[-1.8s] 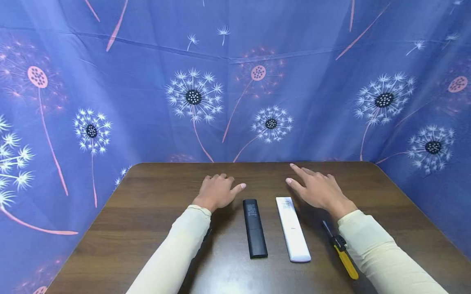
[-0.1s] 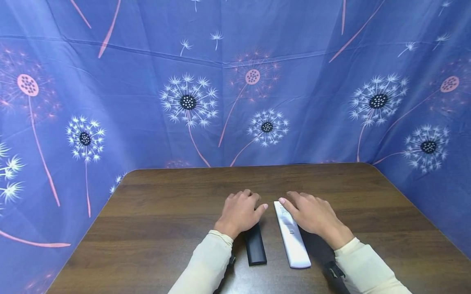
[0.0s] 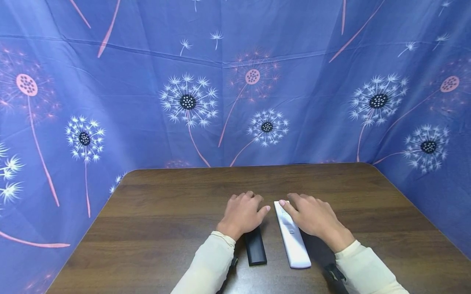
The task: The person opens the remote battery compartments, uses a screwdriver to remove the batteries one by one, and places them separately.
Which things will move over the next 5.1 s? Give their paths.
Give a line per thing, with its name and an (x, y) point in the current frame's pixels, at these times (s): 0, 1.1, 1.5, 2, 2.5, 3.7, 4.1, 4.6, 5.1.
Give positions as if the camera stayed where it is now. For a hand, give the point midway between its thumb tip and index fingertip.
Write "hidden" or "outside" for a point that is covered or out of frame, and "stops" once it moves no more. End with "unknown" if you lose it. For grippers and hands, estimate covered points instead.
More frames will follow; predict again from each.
left hand: (270, 205) (282, 211) (286, 216) (290, 219) (293, 217) (288, 217) (286, 219) (285, 217) (287, 212)
right hand: (290, 201) (295, 223) (295, 226) (293, 223) (294, 222) (291, 217) (293, 219) (294, 213) (294, 210)

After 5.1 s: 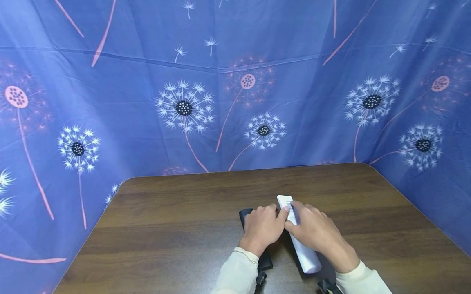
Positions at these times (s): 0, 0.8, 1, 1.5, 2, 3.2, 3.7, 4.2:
white remote control: (297, 234) (296, 232) (294, 232) (293, 230) (288, 227) (279, 220) stops
left hand: (288, 216) (288, 213) (287, 211) (296, 212) (295, 201) (280, 193) stops
right hand: (295, 214) (292, 214) (291, 213) (293, 213) (290, 204) (282, 212) (284, 222) (286, 232)

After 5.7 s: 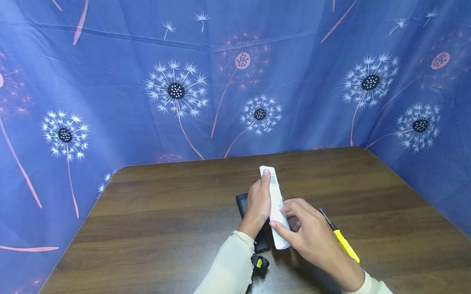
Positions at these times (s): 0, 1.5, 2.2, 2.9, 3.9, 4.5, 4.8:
white battery cover: hidden (278, 233) (280, 232) (282, 233) (285, 227) stops
left hand: (277, 178) (282, 182) (285, 184) (286, 183) (280, 179) stops
right hand: (281, 222) (286, 218) (290, 221) (291, 219) stops

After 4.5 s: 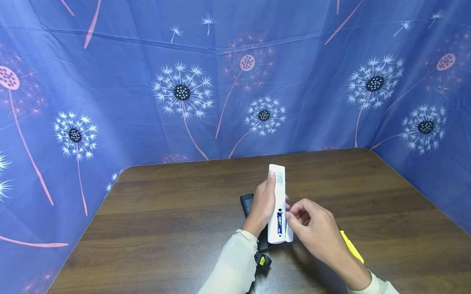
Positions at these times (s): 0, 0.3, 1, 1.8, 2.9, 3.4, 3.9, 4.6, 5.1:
white battery cover: (289, 228) (291, 229) (311, 236) (333, 259) (346, 270) (344, 266) stops
right hand: (296, 218) (298, 219) (314, 224) (333, 245) (339, 253) (345, 241) (352, 241) (350, 242) (348, 242)

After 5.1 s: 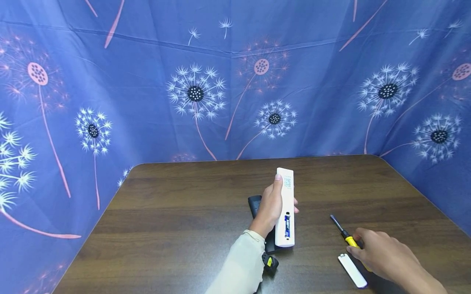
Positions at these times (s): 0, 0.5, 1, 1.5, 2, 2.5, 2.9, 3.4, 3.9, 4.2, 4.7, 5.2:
yellow-handled screwdriver: (350, 240) (351, 241) (353, 236) (347, 235) (349, 235) (342, 238) (341, 240) (334, 245) (323, 249) (319, 247) (315, 246) (314, 246)
right hand: (356, 249) (361, 250) (362, 244) (357, 244) (358, 244) (340, 244) (336, 243) (328, 249) (319, 253) (314, 251) stops

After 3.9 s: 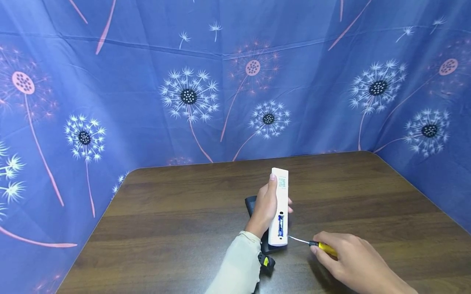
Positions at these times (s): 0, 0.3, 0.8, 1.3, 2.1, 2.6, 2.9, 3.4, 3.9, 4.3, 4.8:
white remote control: (280, 207) (278, 206) (279, 207) (281, 208) (285, 211) (285, 211) (285, 212) (285, 213) (286, 213) (289, 218) (293, 219)
yellow-handled screwdriver: (321, 246) (317, 244) (313, 243) (312, 244) (312, 244) (314, 245) (314, 246) (316, 247) (318, 247) (326, 237) (335, 244)
left hand: (285, 181) (283, 180) (285, 181) (288, 183) (294, 184) (293, 186) (292, 188) (292, 190) (292, 190) (297, 194) (302, 196)
right hand: (317, 250) (312, 249) (310, 249) (311, 248) (309, 247) (312, 251) (311, 249) (313, 249) (317, 250) (326, 241) (333, 248)

